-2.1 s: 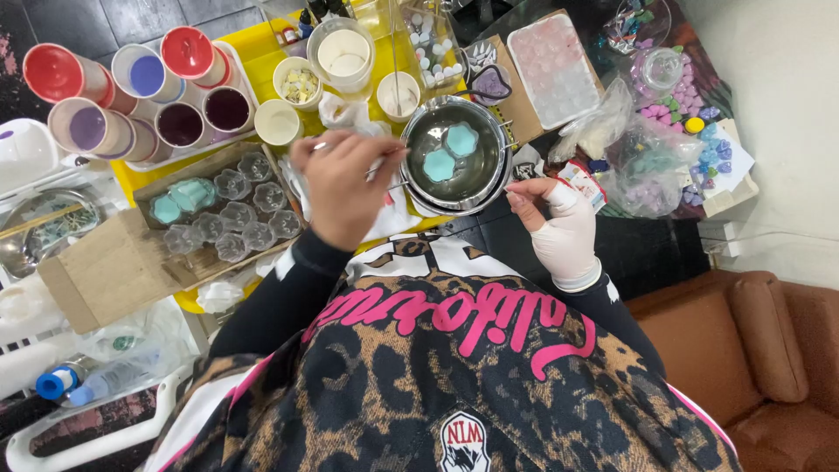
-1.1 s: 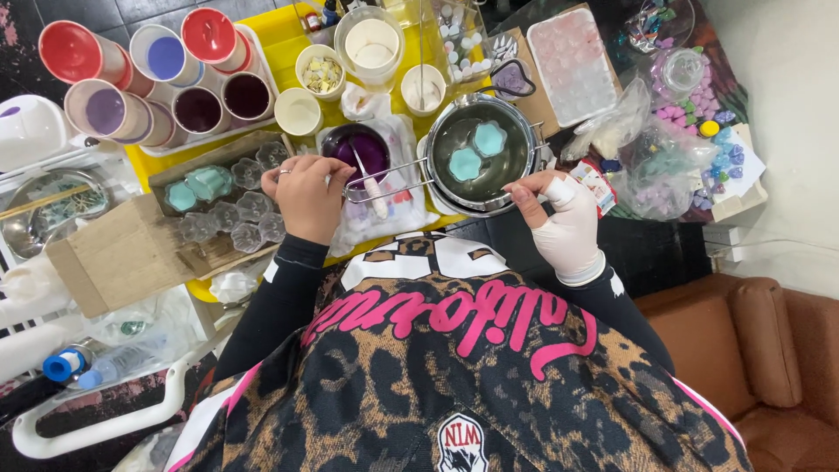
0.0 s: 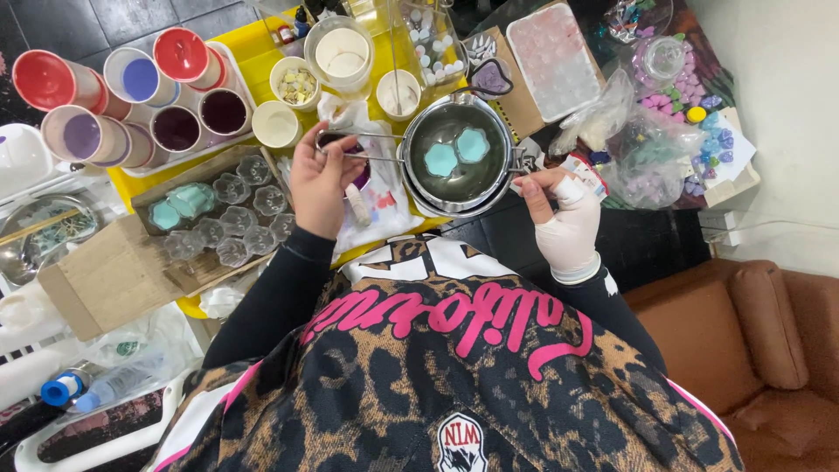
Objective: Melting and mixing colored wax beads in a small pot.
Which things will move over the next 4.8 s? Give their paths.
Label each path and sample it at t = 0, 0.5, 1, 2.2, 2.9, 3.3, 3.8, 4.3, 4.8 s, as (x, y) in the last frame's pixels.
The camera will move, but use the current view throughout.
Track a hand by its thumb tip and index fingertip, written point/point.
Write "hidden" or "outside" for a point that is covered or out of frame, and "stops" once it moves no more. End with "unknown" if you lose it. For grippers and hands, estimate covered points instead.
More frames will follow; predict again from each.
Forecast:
thin metal stirring rod: hidden hidden hidden hidden hidden hidden (520, 19) (557, 153) (522, 102)
left hand: (335, 145)/(325, 124) (333, 110)/(331, 90) (331, 99)/(321, 102) (350, 223)/(352, 224) (350, 234)/(349, 234) (357, 227)/(355, 227) (364, 212)/(360, 210) (378, 201)/(375, 198) (373, 206)/(370, 203)
right hand: (525, 182)/(522, 184) (530, 189)/(529, 190) (533, 196)/(532, 197) (440, 25)/(423, 20) (427, 26)/(428, 20) (441, 7)/outside (541, 64)/(529, 40) (610, 236)/(548, 158) (559, 156)/(538, 137)

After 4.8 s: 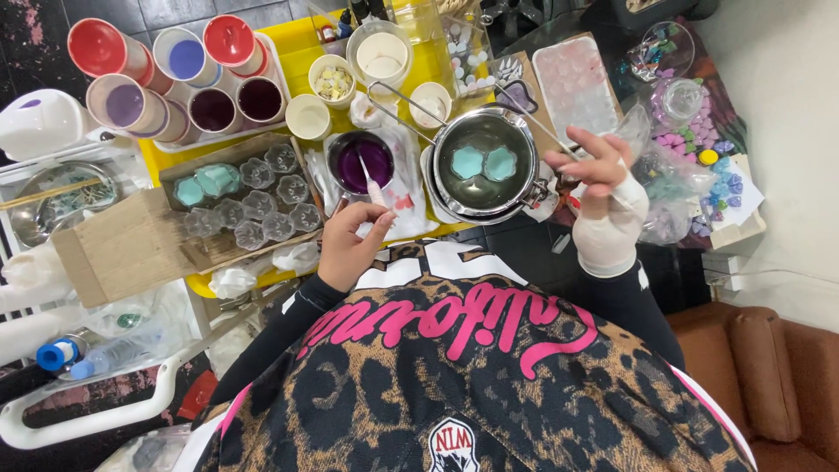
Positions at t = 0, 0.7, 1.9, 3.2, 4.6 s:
thin metal stirring rod: (553, 136) (566, 181) (517, 179) (474, 178) (471, 176)
teal flower-shaped wax piece: (467, 163) (467, 163) (467, 163) (456, 172) (455, 179)
left hand: (390, 217)/(387, 214) (396, 213)/(391, 209) (436, 166)/(430, 172) (446, 190)/(446, 167) (449, 197)/(450, 169)
right hand: (585, 191)/(564, 170) (639, 178)/(605, 183) (522, 178)/(510, 183) (460, 180)/(466, 176) (507, 157)/(479, 184)

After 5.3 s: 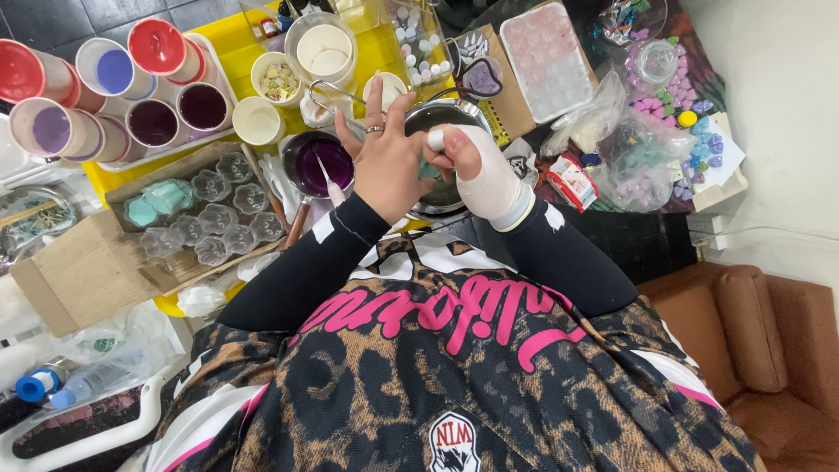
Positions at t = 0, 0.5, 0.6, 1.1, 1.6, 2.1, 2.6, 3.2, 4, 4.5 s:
right hand: (448, 130)/(455, 165) (448, 125)/(455, 165) (446, 124)/(455, 165) (442, 126)/(446, 163) (444, 131)/(444, 165) (428, 133)/(415, 159) (437, 136)/(439, 164) (437, 153)/(446, 175) (443, 145)/(445, 170) (446, 150)/(450, 173)

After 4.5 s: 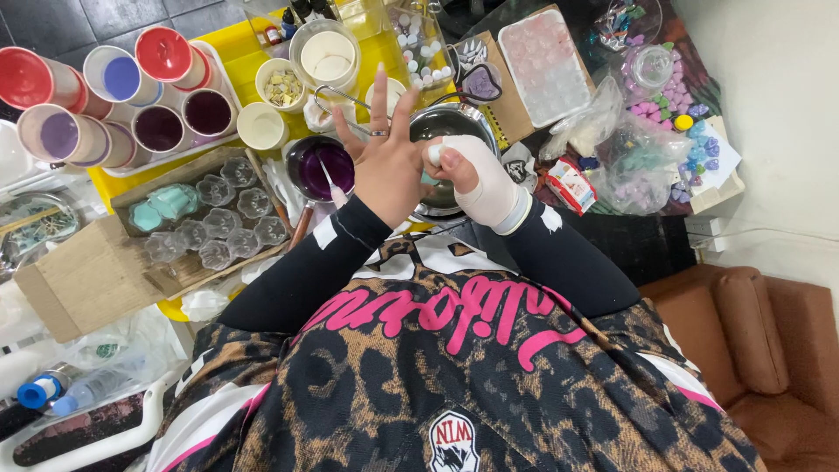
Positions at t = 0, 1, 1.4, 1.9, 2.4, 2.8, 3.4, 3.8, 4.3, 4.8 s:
thin metal stirring rod: hidden (459, 152) (473, 137) (491, 120) (514, 118) (570, 114) (575, 116) (570, 115) (565, 116) (562, 115)
teal flower-shaped wax piece: hidden (432, 165) (431, 158) (436, 153) (444, 148) (481, 134) (484, 137) (482, 139) (477, 143) (473, 142)
left hand: (425, 180)/(437, 159) (395, 179)/(373, 150) (365, 189)/(350, 169) (360, 187)/(348, 167) (406, 189)/(392, 168) (440, 185)/(422, 168) (422, 140)/(414, 143) (424, 173)/(409, 158) (428, 183)/(420, 161) (436, 185)/(429, 154)
right hand: (443, 151)/(448, 175) (487, 123)/(478, 164) (528, 91)/(498, 147) (560, 67)/(517, 133) (598, 71)/(543, 133) (678, 83)/(599, 137) (668, 85)/(597, 137) (660, 80)/(591, 136) (652, 81)/(584, 139) (645, 82)/(579, 137)

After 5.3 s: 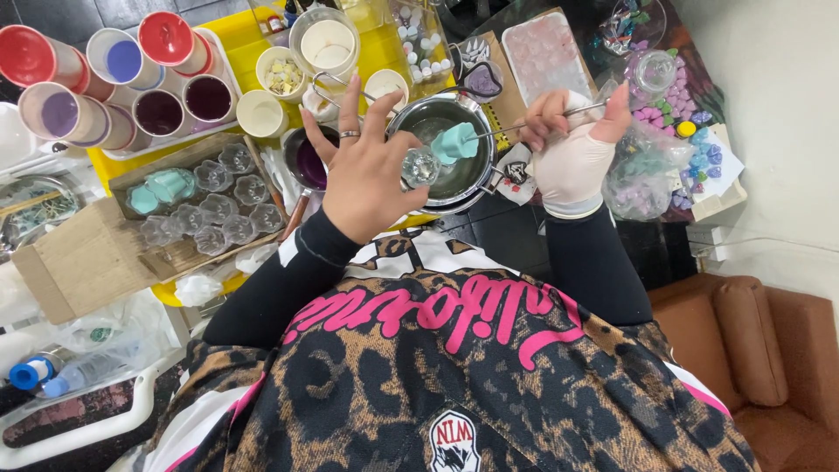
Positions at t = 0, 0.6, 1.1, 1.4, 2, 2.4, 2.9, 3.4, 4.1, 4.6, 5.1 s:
thin metal stirring rod: (545, 119) (512, 115) (356, 181) (350, 189) (345, 190) (340, 190) (342, 194) (338, 195) (332, 199) (376, 188) (366, 186)
teal flower-shaped wax piece: (460, 140) (398, 146) (292, 162) (303, 162) (306, 168) (302, 167) (305, 171) (302, 172) (285, 169) (300, 167) (297, 169)
clear plastic flower mold: (419, 168) (286, 239) (311, 214) (312, 214) (274, 218) stops
left hand: (426, 189)/(414, 159) (318, 255)/(295, 232) (346, 224)/(325, 207) (351, 229)/(329, 198) (334, 186)/(327, 152) (328, 187)/(323, 160) (333, 184)/(323, 160) (331, 186)/(323, 159) (322, 182)/(310, 155) (327, 179)/(307, 162) (312, 167)/(299, 155)
right hand: (630, 87)/(568, 140) (614, 85)/(537, 144) (384, 203)/(379, 207) (370, 226)/(365, 221) (353, 237)/(357, 227) (348, 242)/(352, 232) (351, 233)/(362, 231) (344, 238)/(348, 234) (351, 235)/(360, 235) (415, 227)/(414, 228) (411, 229)/(405, 223)

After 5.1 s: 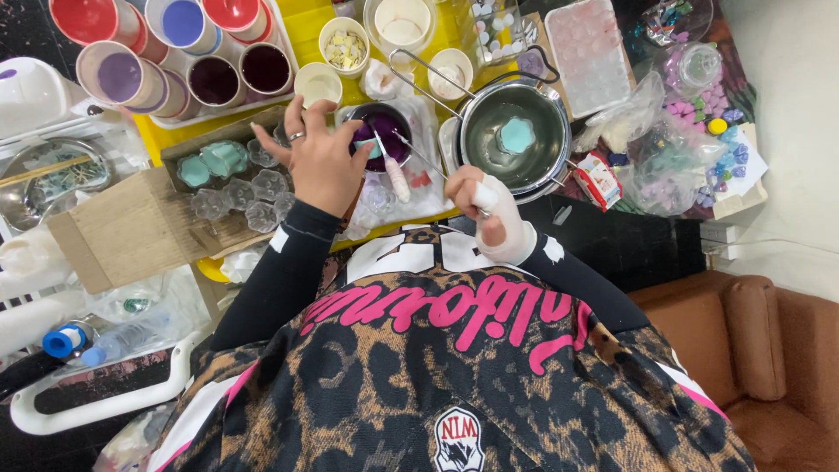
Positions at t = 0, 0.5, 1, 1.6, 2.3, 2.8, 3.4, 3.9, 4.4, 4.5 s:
thin metal stirring rod: (442, 173) (415, 171) (411, 171) (412, 171) (430, 178) (437, 179) (436, 181) (429, 180) (415, 181) (408, 183)
clear plastic flower mold: (376, 195) (376, 195) (358, 203) (294, 216) (327, 211) (349, 208) (337, 197) (338, 188) (208, 244) (166, 262)
left hand: (371, 147)/(360, 133) (371, 216)/(357, 191) (374, 217)/(362, 188) (364, 211)/(336, 188) (386, 214)/(367, 179) (373, 210)/(381, 176) (330, 166)/(362, 154) (368, 185)/(362, 142) (297, 225)/(260, 194) (257, 237)/(214, 216)
right hand: (491, 222)/(472, 214) (433, 205)/(430, 206) (443, 209)/(435, 213) (434, 217)/(435, 214) (459, 222)/(459, 222) (474, 225)/(468, 226) (470, 225)/(465, 229) (470, 224)/(464, 227) (465, 215)/(460, 220) (460, 216)/(456, 219)

